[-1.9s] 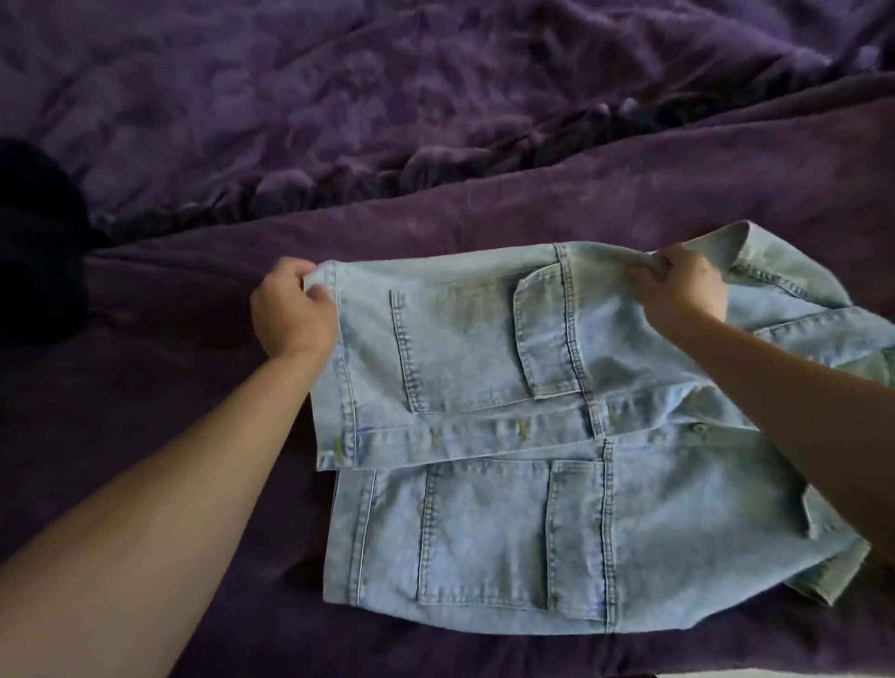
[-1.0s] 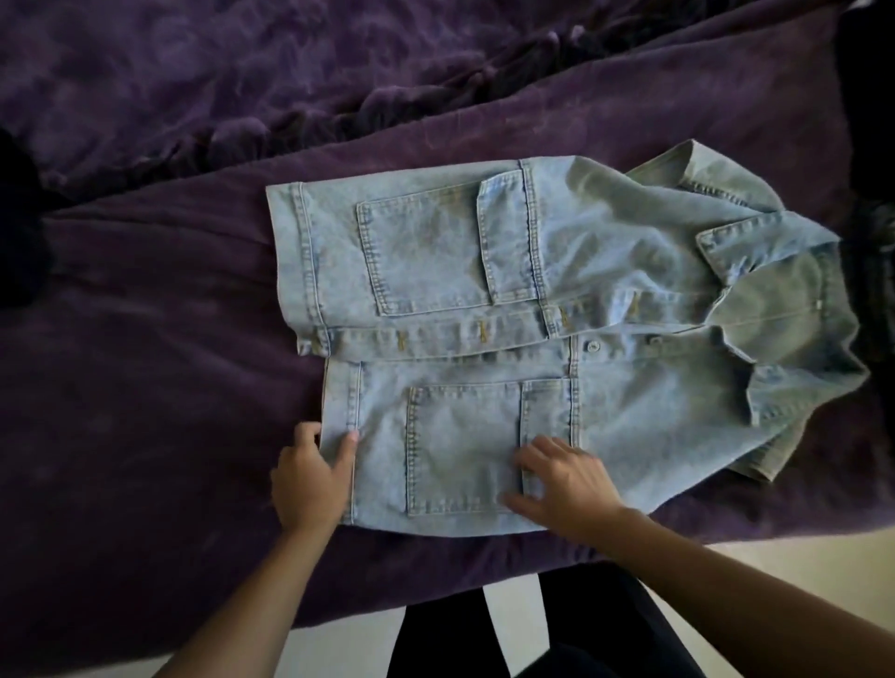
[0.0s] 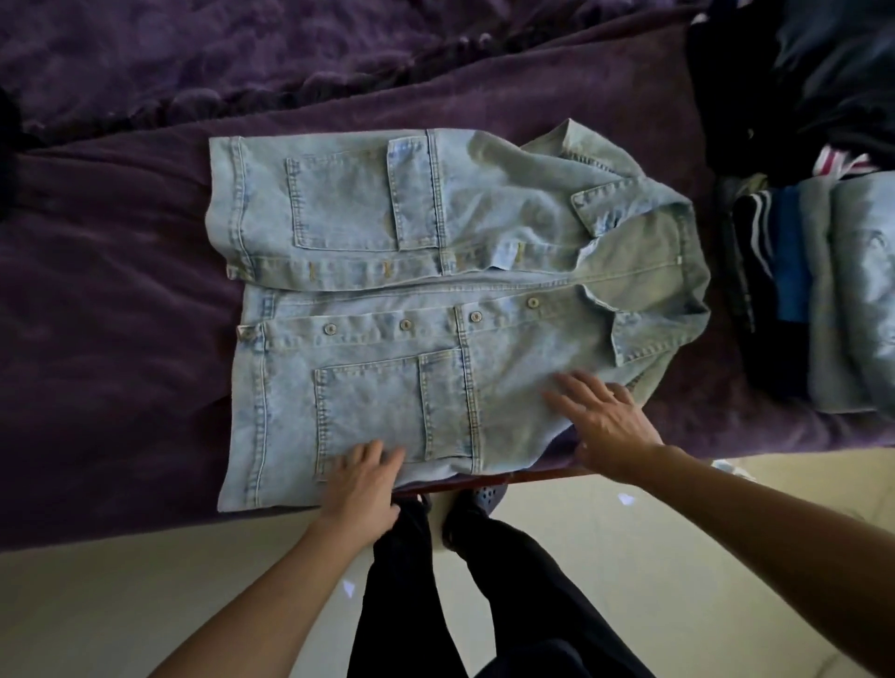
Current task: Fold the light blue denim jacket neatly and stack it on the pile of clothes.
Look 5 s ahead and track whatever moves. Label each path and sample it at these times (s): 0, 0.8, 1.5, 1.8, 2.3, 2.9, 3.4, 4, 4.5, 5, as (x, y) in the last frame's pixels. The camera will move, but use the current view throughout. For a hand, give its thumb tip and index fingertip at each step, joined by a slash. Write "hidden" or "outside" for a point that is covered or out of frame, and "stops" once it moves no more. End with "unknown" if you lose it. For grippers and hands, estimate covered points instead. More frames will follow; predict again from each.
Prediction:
light blue denim jacket: (447, 308) (445, 228) (433, 216) (435, 212) (447, 216) (394, 199) (390, 209) (320, 188) (267, 209) (298, 233)
left hand: (402, 498)/(405, 446) (200, 257)/(197, 247) (357, 239)/(352, 199) (379, 239)/(381, 203) (497, 281)/(518, 248) (388, 254)/(377, 235) (405, 255)/(394, 208) (347, 262)/(328, 224) (140, 254)/(148, 241) (281, 247)/(263, 217)
right hand: (566, 461)/(556, 408) (515, 222)/(525, 236) (538, 267)/(541, 217) (662, 125)/(668, 133) (621, 178)/(642, 196) (448, 187)/(453, 196) (512, 197)/(527, 199) (339, 159)/(354, 148) (225, 204)/(230, 200) (294, 201)/(311, 157)

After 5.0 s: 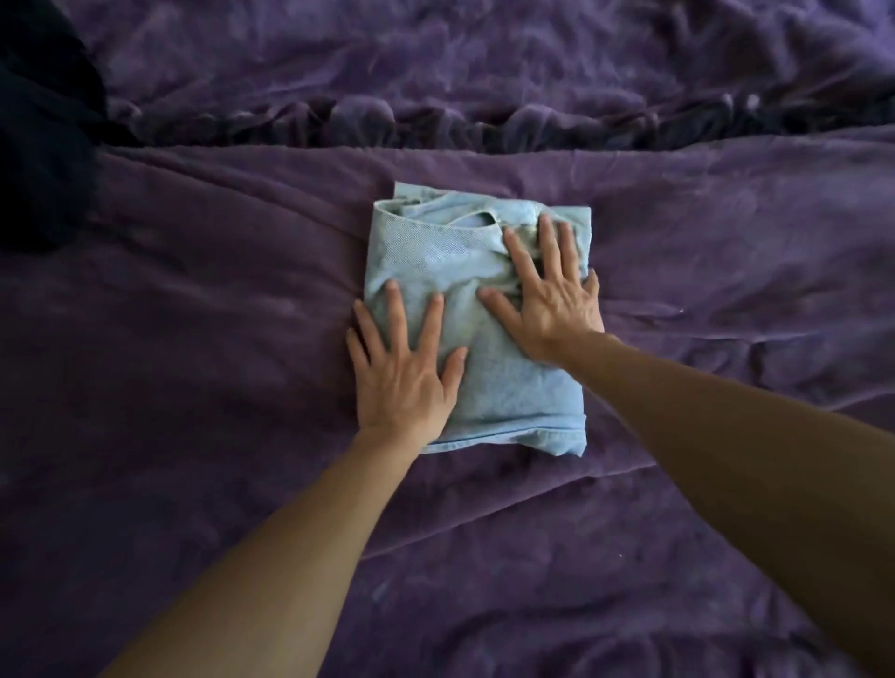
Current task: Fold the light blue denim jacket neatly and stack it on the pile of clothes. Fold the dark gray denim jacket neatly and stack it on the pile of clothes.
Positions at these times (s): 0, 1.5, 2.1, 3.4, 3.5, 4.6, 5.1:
light blue denim jacket: (478, 328) outside outside hidden hidden hidden hidden
left hand: (458, 349)/(430, 297) outside outside unknown
right hand: (483, 287)/(510, 226) outside outside unknown

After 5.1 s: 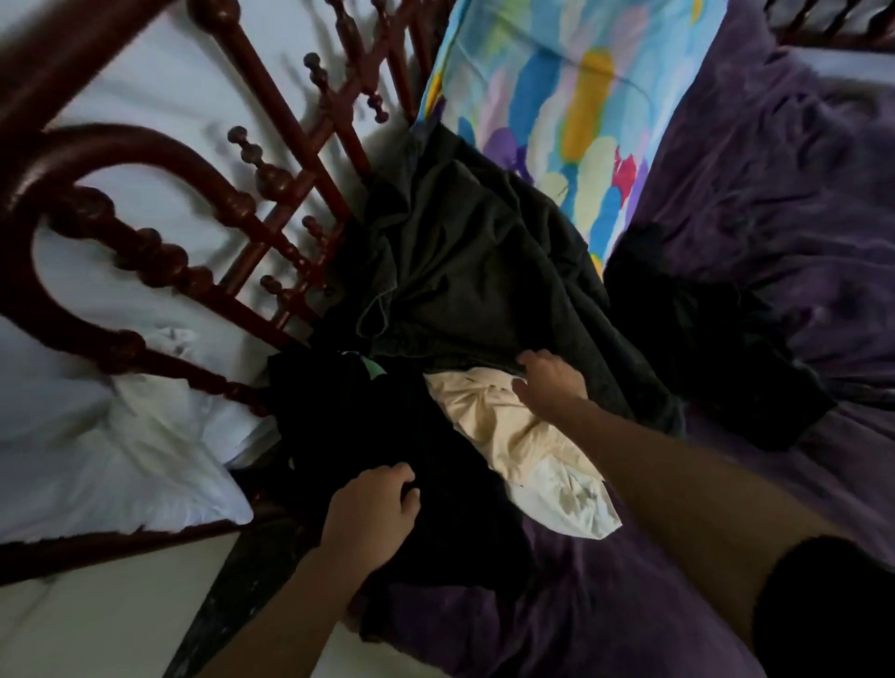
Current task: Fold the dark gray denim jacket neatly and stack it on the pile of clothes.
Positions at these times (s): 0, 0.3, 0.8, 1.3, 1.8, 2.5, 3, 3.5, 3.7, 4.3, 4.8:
dark gray denim jacket: (475, 273) (473, 263) (508, 295) (592, 411) outside (453, 554) (510, 482) (500, 464) (482, 454) (470, 521) (454, 530)
left hand: (421, 476)/(417, 461) (412, 421)/(408, 408) (448, 339)/(457, 340) unknown
right hand: (514, 382)/(519, 360) (508, 336)/(505, 335) (520, 363)/(557, 352) unknown

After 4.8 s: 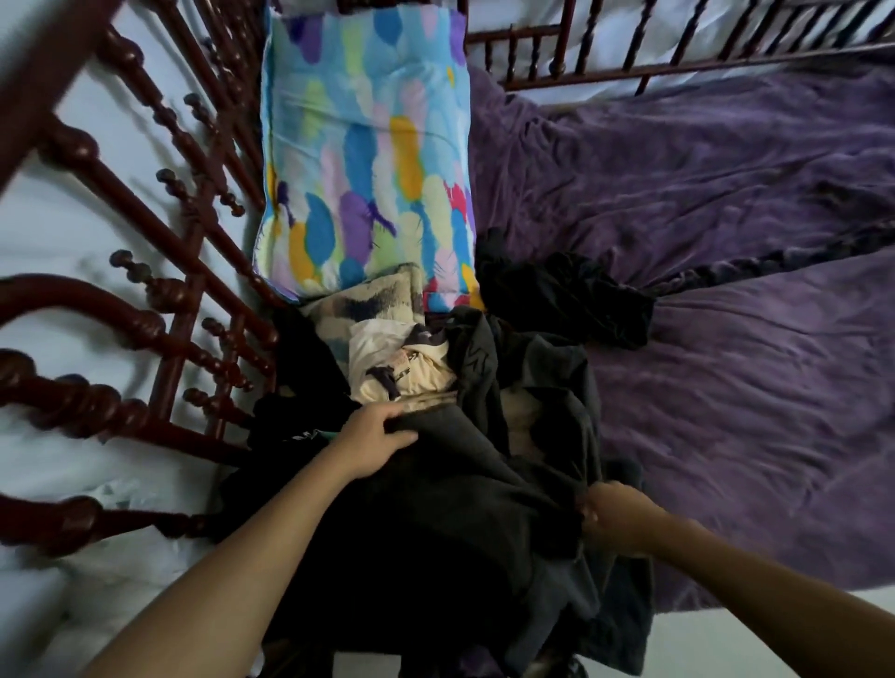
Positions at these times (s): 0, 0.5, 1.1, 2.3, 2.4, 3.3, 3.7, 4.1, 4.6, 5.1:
dark gray denim jacket: (475, 517) (528, 571) outside outside outside outside outside outside outside outside
left hand: (416, 435)/(412, 421) (507, 450)/(476, 384) (782, 532)/(850, 554) outside outside outside outside outside (854, 339)/(844, 338) (784, 276)/(752, 258)
right hand: (579, 521)/(583, 524) (554, 435)/(548, 411) outside outside outside outside outside outside outside outside

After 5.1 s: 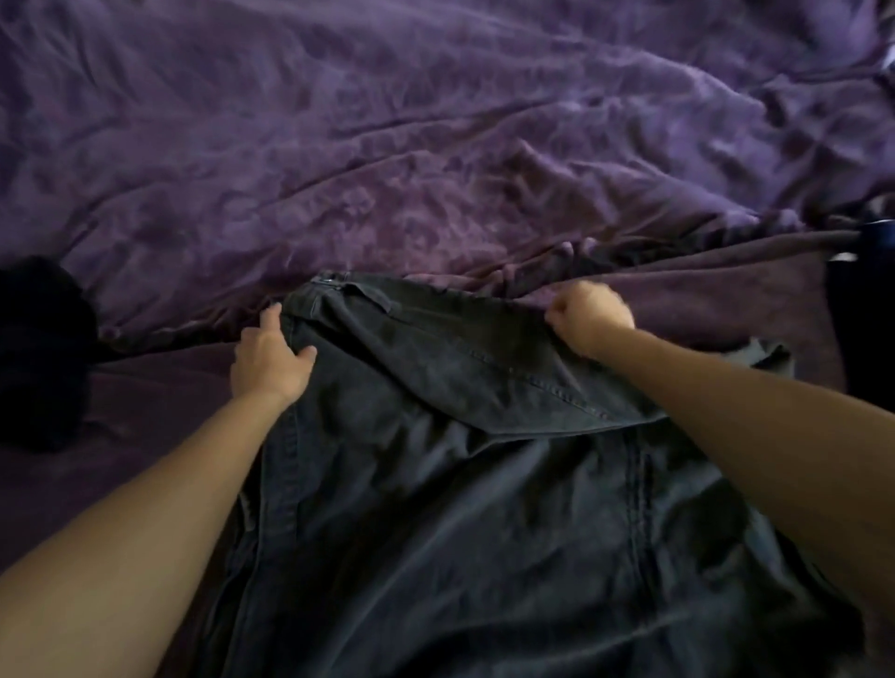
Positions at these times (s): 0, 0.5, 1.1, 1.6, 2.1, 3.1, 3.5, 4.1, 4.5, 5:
dark gray denim jacket: (510, 503) (539, 466) (516, 491) (550, 515) (524, 592) (524, 586) outside (543, 556) (542, 637) (532, 618)
left hand: (312, 345)/(275, 306) (317, 320)/(309, 302) (308, 409)/(291, 375) outside outside outside outside (294, 676)/(248, 641) outside outside
right hand: (548, 313)/(557, 307) (578, 307)/(587, 247) (576, 427)/(577, 370) outside outside outside outside outside/(561, 638) outside outside

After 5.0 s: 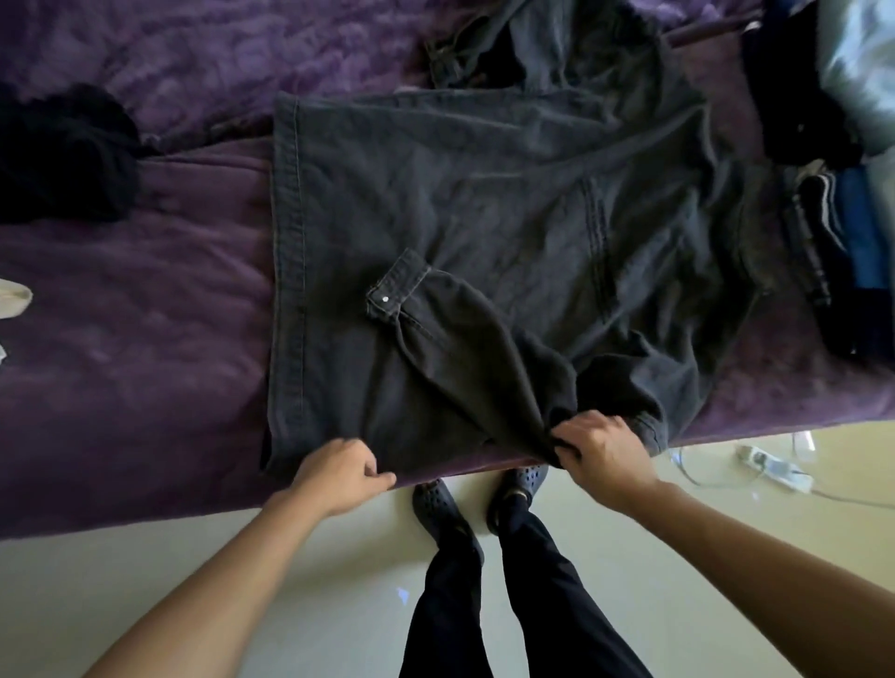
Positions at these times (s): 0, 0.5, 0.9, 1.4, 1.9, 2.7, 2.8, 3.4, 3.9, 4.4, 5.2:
dark gray denim jacket: (510, 266) (504, 273) (506, 273) (503, 264) (515, 216) (517, 164) (508, 178) (518, 179) (498, 158) (490, 168) (484, 189)
left hand: (397, 480)/(374, 492) (428, 343)/(415, 352) (285, 428)/(265, 427) (390, 487)/(375, 418) (335, 362)/(348, 346) (391, 128)/(379, 100) (388, 157)/(378, 130) (447, 64)/(442, 62) (250, 123)/(242, 139) (356, 174)/(353, 134) (322, 260)/(333, 222)
right hand: (561, 449)/(554, 438) (633, 386)/(667, 385) (664, 385)/(698, 359) (644, 391)/(640, 371) (641, 287)/(651, 300) (554, 94)/(557, 61) (557, 138)/(559, 101) (604, 29)/(621, 31) (586, 156)/(569, 128) (544, 151)/(541, 113) (527, 193)/(529, 151)

